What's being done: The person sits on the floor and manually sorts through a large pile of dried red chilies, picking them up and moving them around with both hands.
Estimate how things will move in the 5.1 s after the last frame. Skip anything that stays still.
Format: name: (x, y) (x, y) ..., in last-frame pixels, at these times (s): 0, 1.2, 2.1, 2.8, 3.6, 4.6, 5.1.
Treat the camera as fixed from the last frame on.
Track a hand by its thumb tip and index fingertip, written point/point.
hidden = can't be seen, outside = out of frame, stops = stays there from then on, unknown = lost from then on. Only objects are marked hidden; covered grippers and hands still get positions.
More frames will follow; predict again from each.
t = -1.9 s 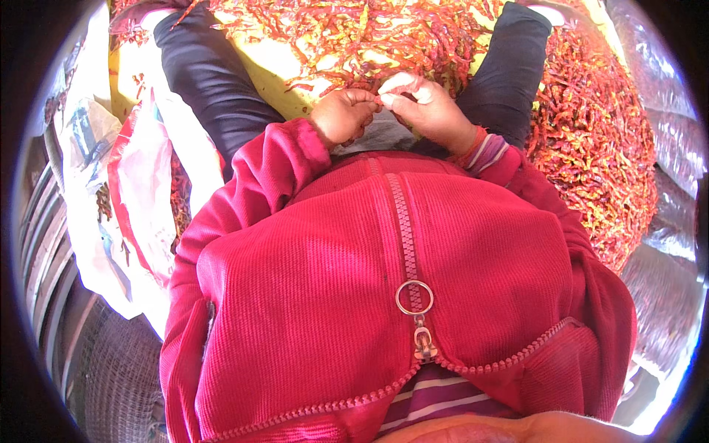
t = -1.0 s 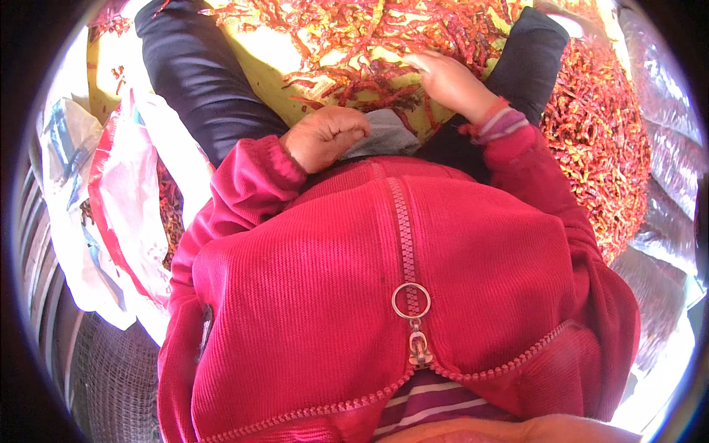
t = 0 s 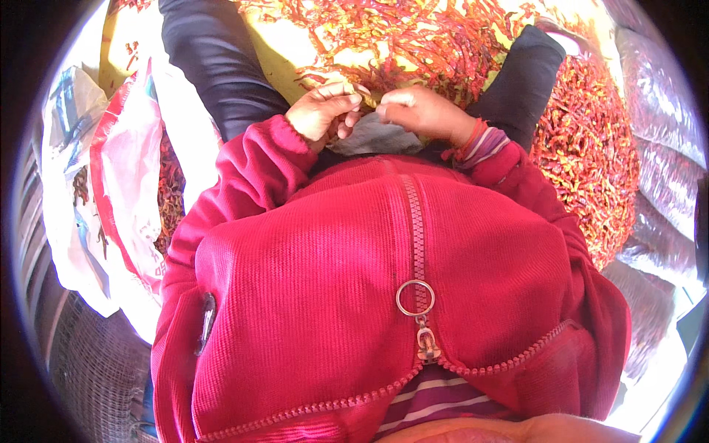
bunch of dried chilies and stems: (339, 124) (332, 133) (356, 143) (315, 168) (322, 149) (318, 142) (313, 145)
left hand: (356, 94)/(363, 97) (351, 112)/(355, 118) (366, 119)/(375, 113) (323, 143)/(322, 160) (332, 116)/(324, 137) (329, 114)/(322, 133) (325, 116)/(317, 135)
right hand: (383, 111)/(388, 120) (353, 55)/(350, 51) (374, 138)/(371, 129) (447, 73)/(437, 63) (481, 97)/(476, 92) (471, 61)/(472, 59) (476, 59)/(476, 61)

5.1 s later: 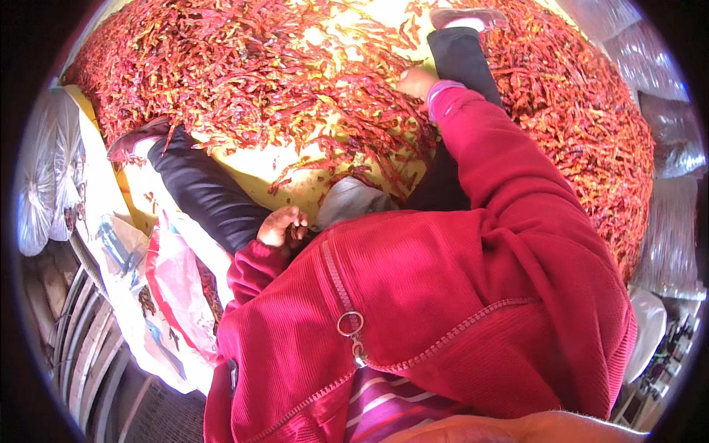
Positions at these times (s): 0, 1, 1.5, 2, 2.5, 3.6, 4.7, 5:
bunch of dried chilies and stems: (294, 233) (314, 189) hidden hidden hidden (311, 199) (331, 167) (331, 169)
yellow-orange dried chili: hidden (315, 141) (357, 168) hidden hidden hidden hidden hidden
left hand: (292, 208)/(294, 224) (318, 169)/(326, 174) (333, 185)/(341, 186) (336, 188)/(338, 185) (353, 185)/(358, 187) (318, 174)/(320, 178) (344, 162)/(350, 152) (344, 167)/(349, 164)
right hand: (397, 87)/(401, 87) (339, 163)/(336, 163) (344, 181)/(346, 183) (345, 193)/(349, 189) (363, 190)/(366, 187) (421, 104)/(421, 101) (349, 149)/(343, 155) (351, 167)/(342, 163)

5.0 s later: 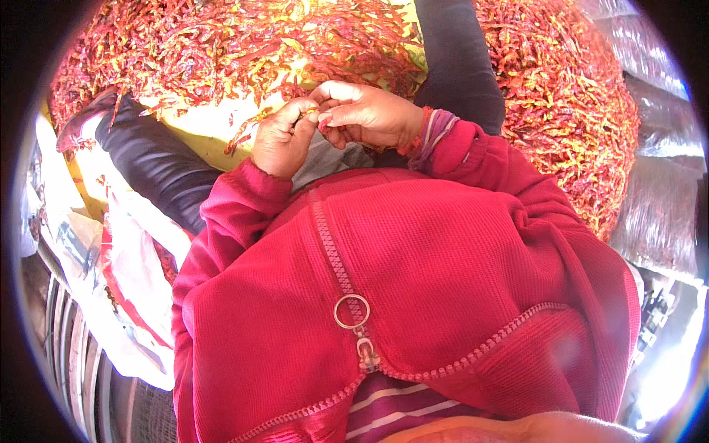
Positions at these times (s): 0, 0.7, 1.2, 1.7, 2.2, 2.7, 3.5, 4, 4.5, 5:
bunch of dried chilies and stems: (299, 120) (281, 138) (277, 146) (308, 140) (278, 145) (280, 152) (270, 148) (263, 159) (268, 156) (278, 148)
long thin dried red chili: hidden hidden hidden hidden hidden hidden hidden hidden (364, 53) (353, 42)
left hand: (315, 116)/(321, 113) (284, 109)/(287, 113) (281, 117)/(288, 123) (316, 125)/(322, 122) (276, 115)/(294, 129) (282, 119)/(295, 134) (270, 117)/(277, 123) (261, 132)/(268, 131) (267, 124)/(275, 134) (292, 116)/(300, 116)
right hand: (323, 115)/(312, 111) (369, 77)/(370, 75) (355, 53)/(350, 48) (320, 118)/(314, 117) (405, 47)/(399, 45) (392, 39)/(389, 40) (342, 104)/(325, 93) (402, 38)/(399, 36) (376, 24)/(367, 26) (366, 32)/(368, 34)

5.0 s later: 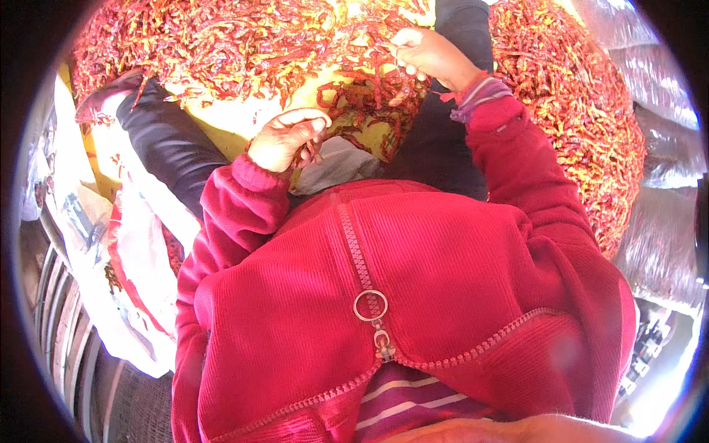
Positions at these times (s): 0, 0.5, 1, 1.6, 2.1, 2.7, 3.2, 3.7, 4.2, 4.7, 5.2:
bunch of dried chilies and stems: (304, 150) (316, 139) (267, 168) (270, 162) (268, 166) (266, 161) (266, 163) (269, 166) (296, 162) (285, 160) (303, 157)
long thin dried red chili: (382, 58) (340, 83) (299, 140) (298, 153) hidden hidden hidden hidden hidden hidden hidden
left hand: (320, 120)/(327, 121) (323, 107)/(335, 102) (267, 140)/(280, 139) (264, 140)/(278, 144) (268, 141)/(277, 134) (262, 139)/(269, 129) (264, 138)/(271, 129) (272, 140)/(277, 134) (310, 123)/(316, 125) (284, 123)/(292, 137) (317, 125)/(324, 121)
right hand: (395, 50)/(397, 51) (358, 65)/(358, 73) (370, 117)/(351, 108) (362, 118)/(352, 115) (354, 95)/(341, 87) (362, 127)/(356, 120) (393, 108)/(389, 108) (377, 107)/(380, 109) (353, 110)/(353, 105) (366, 104)/(368, 107) (307, 116)/(312, 120)

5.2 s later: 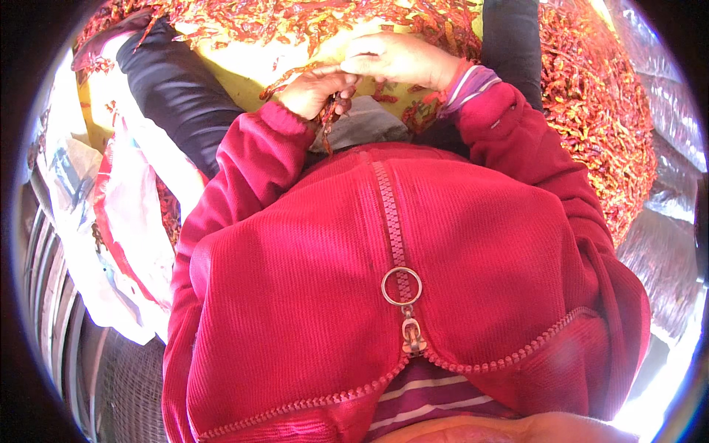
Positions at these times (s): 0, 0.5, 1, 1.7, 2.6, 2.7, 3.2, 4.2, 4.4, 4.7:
bunch of dried chilies and stems: (329, 111) (312, 117) (307, 112) (310, 96) (326, 86) (326, 84) (316, 89) (322, 77) (318, 79) (328, 89)
left hand: (350, 77)/(359, 74) (327, 91)/(331, 92) (312, 95)/(314, 94) (316, 68)/(325, 79) (334, 62)/(340, 61) (334, 61)/(340, 62) (326, 67)/(325, 71) (329, 50)/(332, 55) (326, 49)/(329, 57) (344, 57)/(345, 67)
right hand: (345, 65)/(347, 71) (439, 86)/(432, 78) (433, 42)/(423, 22) (429, 25)/(431, 24) (380, 43)/(380, 43) (393, 30)/(393, 30) (435, 10)/(434, 17) outside (430, 6)/outside (436, 28)/(438, 33)

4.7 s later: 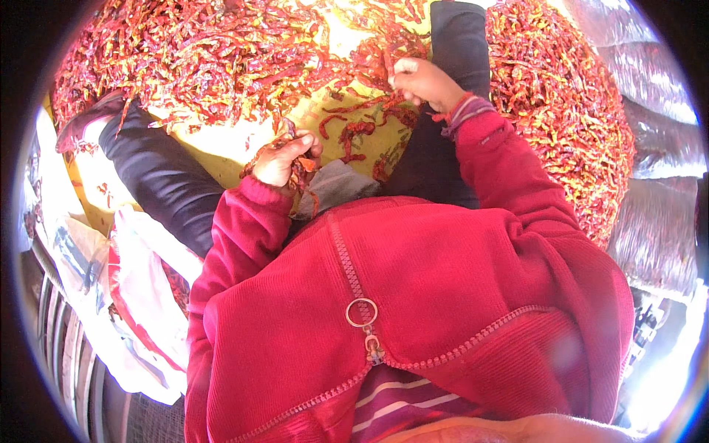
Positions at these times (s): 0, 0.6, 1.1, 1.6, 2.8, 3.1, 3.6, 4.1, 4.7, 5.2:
bunch of dried chilies and stems: (299, 169) (315, 165) (321, 166) (302, 162) (293, 172) (298, 172) (302, 163) (314, 156) stops
dried red chili: (389, 62) (331, 116) (331, 122) hidden hidden hidden hidden hidden hidden hidden
left hand: (307, 136)/(311, 144) (325, 139)/(333, 131) (333, 147)/(337, 147) (300, 134)/(308, 139) (302, 146)/(315, 149) (305, 144)/(310, 158) (310, 134)/(317, 134) (326, 147)/(333, 134) (328, 147)/(333, 145) (319, 129)/(324, 127)
right hand: (391, 81)/(393, 85) (328, 126)/(334, 130) (331, 135)/(339, 132) (317, 148)/(318, 138) (312, 144)/(310, 143) (355, 67)/(355, 64) (366, 67)/(365, 54) (332, 138)/(327, 122) (336, 153)/(343, 151) (330, 147)/(332, 141)

